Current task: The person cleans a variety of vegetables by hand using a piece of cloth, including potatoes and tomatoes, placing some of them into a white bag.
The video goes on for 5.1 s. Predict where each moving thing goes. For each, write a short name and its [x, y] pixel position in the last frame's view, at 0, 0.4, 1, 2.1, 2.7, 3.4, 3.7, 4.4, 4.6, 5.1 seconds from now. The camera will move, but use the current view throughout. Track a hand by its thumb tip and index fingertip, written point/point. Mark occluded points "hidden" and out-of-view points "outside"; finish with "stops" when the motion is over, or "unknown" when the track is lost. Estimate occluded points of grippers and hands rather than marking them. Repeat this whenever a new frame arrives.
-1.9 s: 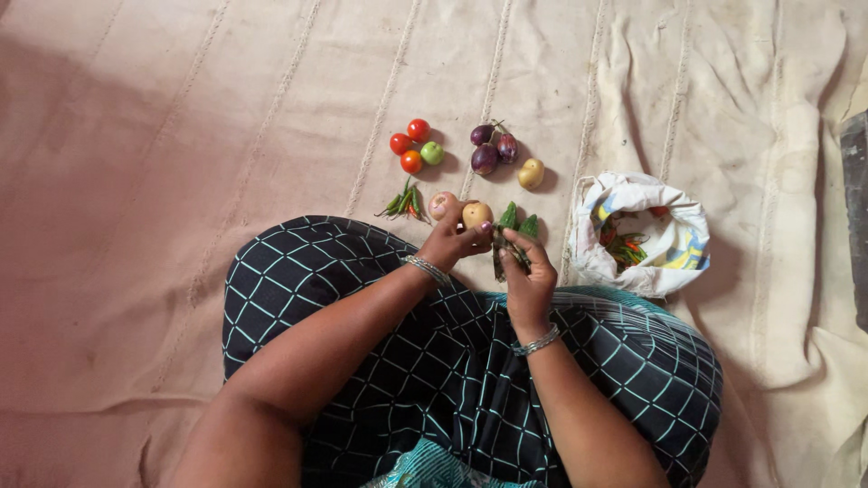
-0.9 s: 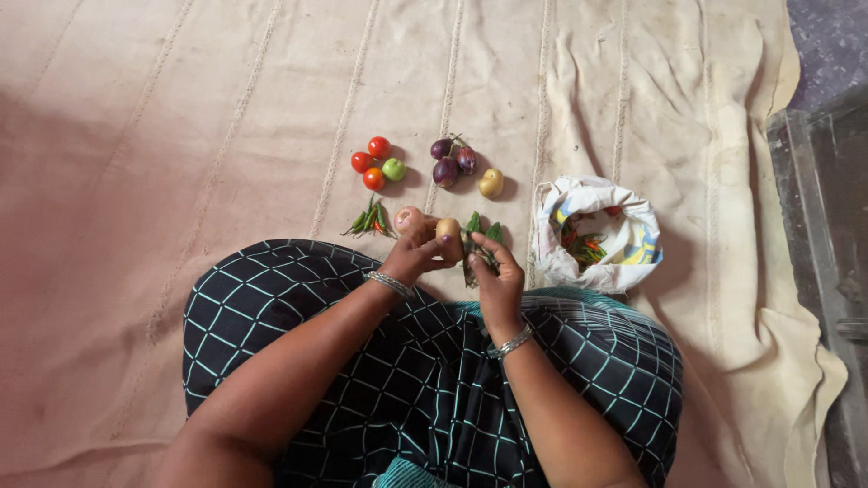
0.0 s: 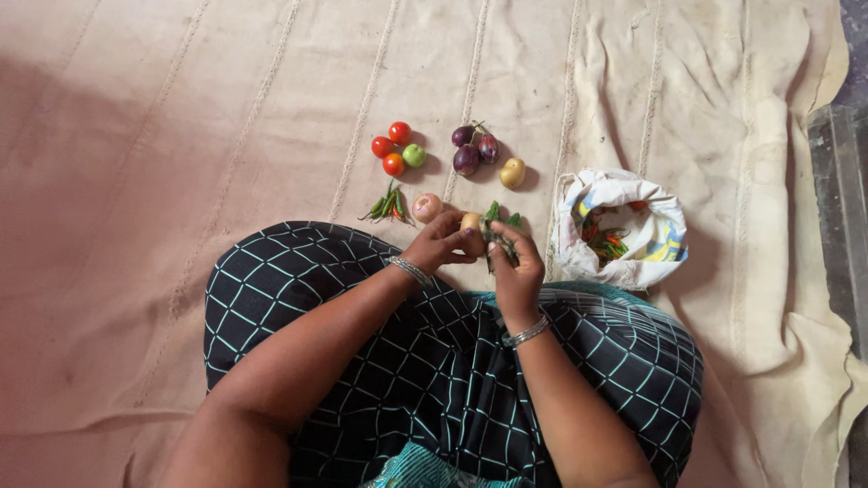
large tan potato: [473, 230] [461, 218] [460, 221] [466, 233] [465, 231] [464, 221] [453, 213] [459, 219] [456, 216] [454, 215]
small dark checkered cloth: [498, 241] [489, 245] [486, 247] [496, 245] [497, 247] [486, 254] [479, 251] [488, 246] stops
left hand: [468, 230]/[471, 218] [456, 216]/[460, 204] [455, 220]/[460, 205] [460, 230]/[467, 213] [460, 231]/[464, 215] [458, 226]/[462, 209] [449, 214]/[453, 197] [453, 223]/[452, 207] [451, 219]/[454, 199] [450, 219]/[449, 206]

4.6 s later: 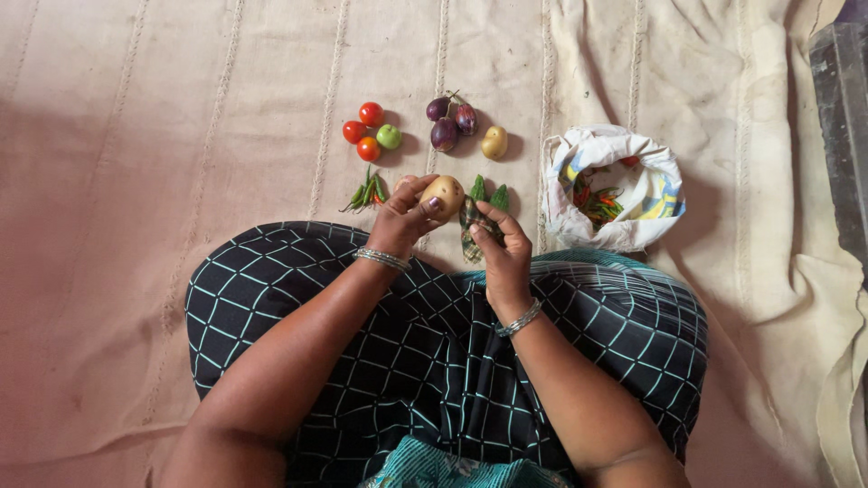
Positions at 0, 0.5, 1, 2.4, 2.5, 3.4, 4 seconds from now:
small dark checkered cloth: [475, 226] [477, 224] [480, 226] [451, 219] [454, 218] [483, 226] [457, 222]
right hand: [473, 228]/[477, 205] [474, 225]/[474, 205] [477, 225]/[480, 204] [466, 238]/[456, 220] [470, 233]/[460, 214] [483, 222]/[481, 201] [473, 234]/[462, 216]

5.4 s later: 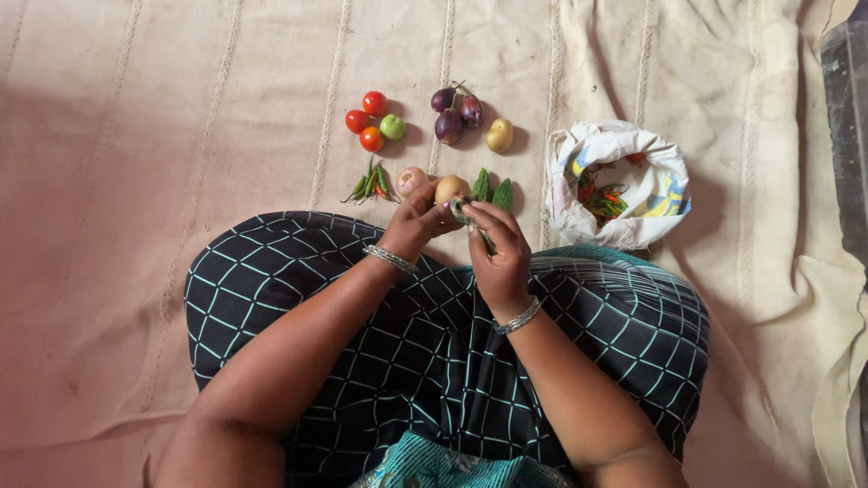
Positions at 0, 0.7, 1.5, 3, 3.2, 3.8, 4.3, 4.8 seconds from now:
large tan potato: [452, 194] [450, 192] [452, 208] [458, 214] [451, 199] [450, 194] [462, 203] [451, 194]
small dark checkered cloth: [465, 214] [465, 213] [479, 218] [488, 223] [482, 222] [482, 221] [488, 215] [467, 215]
left hand: [446, 204]/[453, 183] [445, 200]/[449, 181] [465, 223]/[463, 194] [459, 220]/[460, 192] [447, 201]/[450, 182] [439, 195]/[449, 176] [449, 204]/[462, 186] [446, 200]/[451, 181]
right hand: [473, 227]/[469, 207] [473, 228]/[469, 207] [484, 226]/[479, 206] [486, 218]/[486, 195] [479, 221]/[481, 198] [480, 221]/[483, 198] [487, 219]/[489, 195] [475, 226]/[469, 206]

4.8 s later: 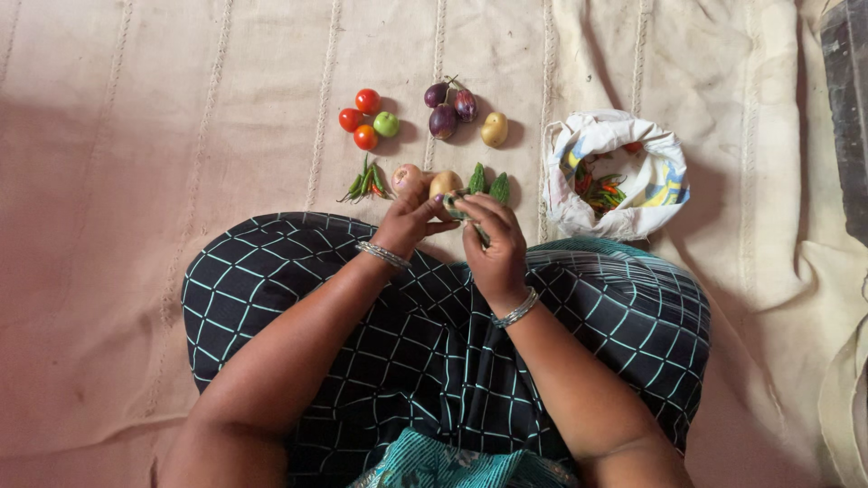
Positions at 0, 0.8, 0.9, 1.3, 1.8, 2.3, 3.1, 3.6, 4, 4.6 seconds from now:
large tan potato: [445, 190] [454, 200] [456, 200] [447, 191] [461, 201] [452, 203] [448, 193] [438, 187] stops
small dark checkered cloth: [460, 210] [483, 210] [483, 217] [475, 214] [484, 219] [479, 212] [470, 211] stops
left hand: [440, 196]/[444, 176] [443, 201]/[451, 181] [442, 201]/[451, 182] [436, 195]/[442, 175] [446, 204]/[457, 184] [447, 207]/[453, 188] [445, 203]/[453, 184] [433, 194]/[434, 168] [430, 191]/[431, 164] [435, 193]/[439, 165]
right hand: [468, 221]/[461, 201] [479, 212]/[481, 187] [484, 209]/[484, 186] [470, 217]/[478, 191] [484, 212]/[487, 183] [476, 217]/[477, 194] [474, 219]/[471, 196] [466, 221]/[467, 195] stops

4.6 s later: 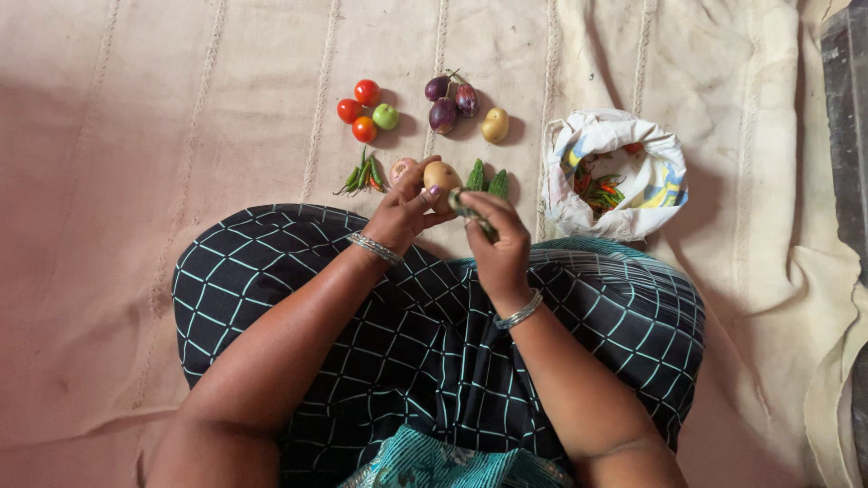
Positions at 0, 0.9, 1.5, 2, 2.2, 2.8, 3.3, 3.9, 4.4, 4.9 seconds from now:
large tan potato: [441, 183] [438, 184] [458, 202] [448, 193] [452, 202] [449, 192] [455, 199] [461, 209] [436, 180] [455, 193]
small dark checkered cloth: [468, 211] [473, 215] [483, 224] [483, 213] [486, 206] [479, 213] [480, 216] [487, 212] [467, 215] [483, 212]
left hand: [435, 188]/[439, 159] [425, 182]/[437, 167] [450, 202]/[459, 183] [440, 191]/[441, 178] [445, 196]/[453, 187] [440, 195]/[441, 174] [459, 215]/[455, 182] [455, 209]/[465, 187] [433, 184]/[434, 165] [444, 194]/[454, 173]
right hand: [466, 217]/[463, 195] [469, 216]/[473, 190] [480, 210]/[480, 184] [478, 213]/[482, 186] [482, 213]/[484, 189] [478, 211]/[481, 184] [477, 211]/[479, 185] [482, 211]/[483, 184] [463, 221]/[462, 196] [482, 211]/[483, 185]

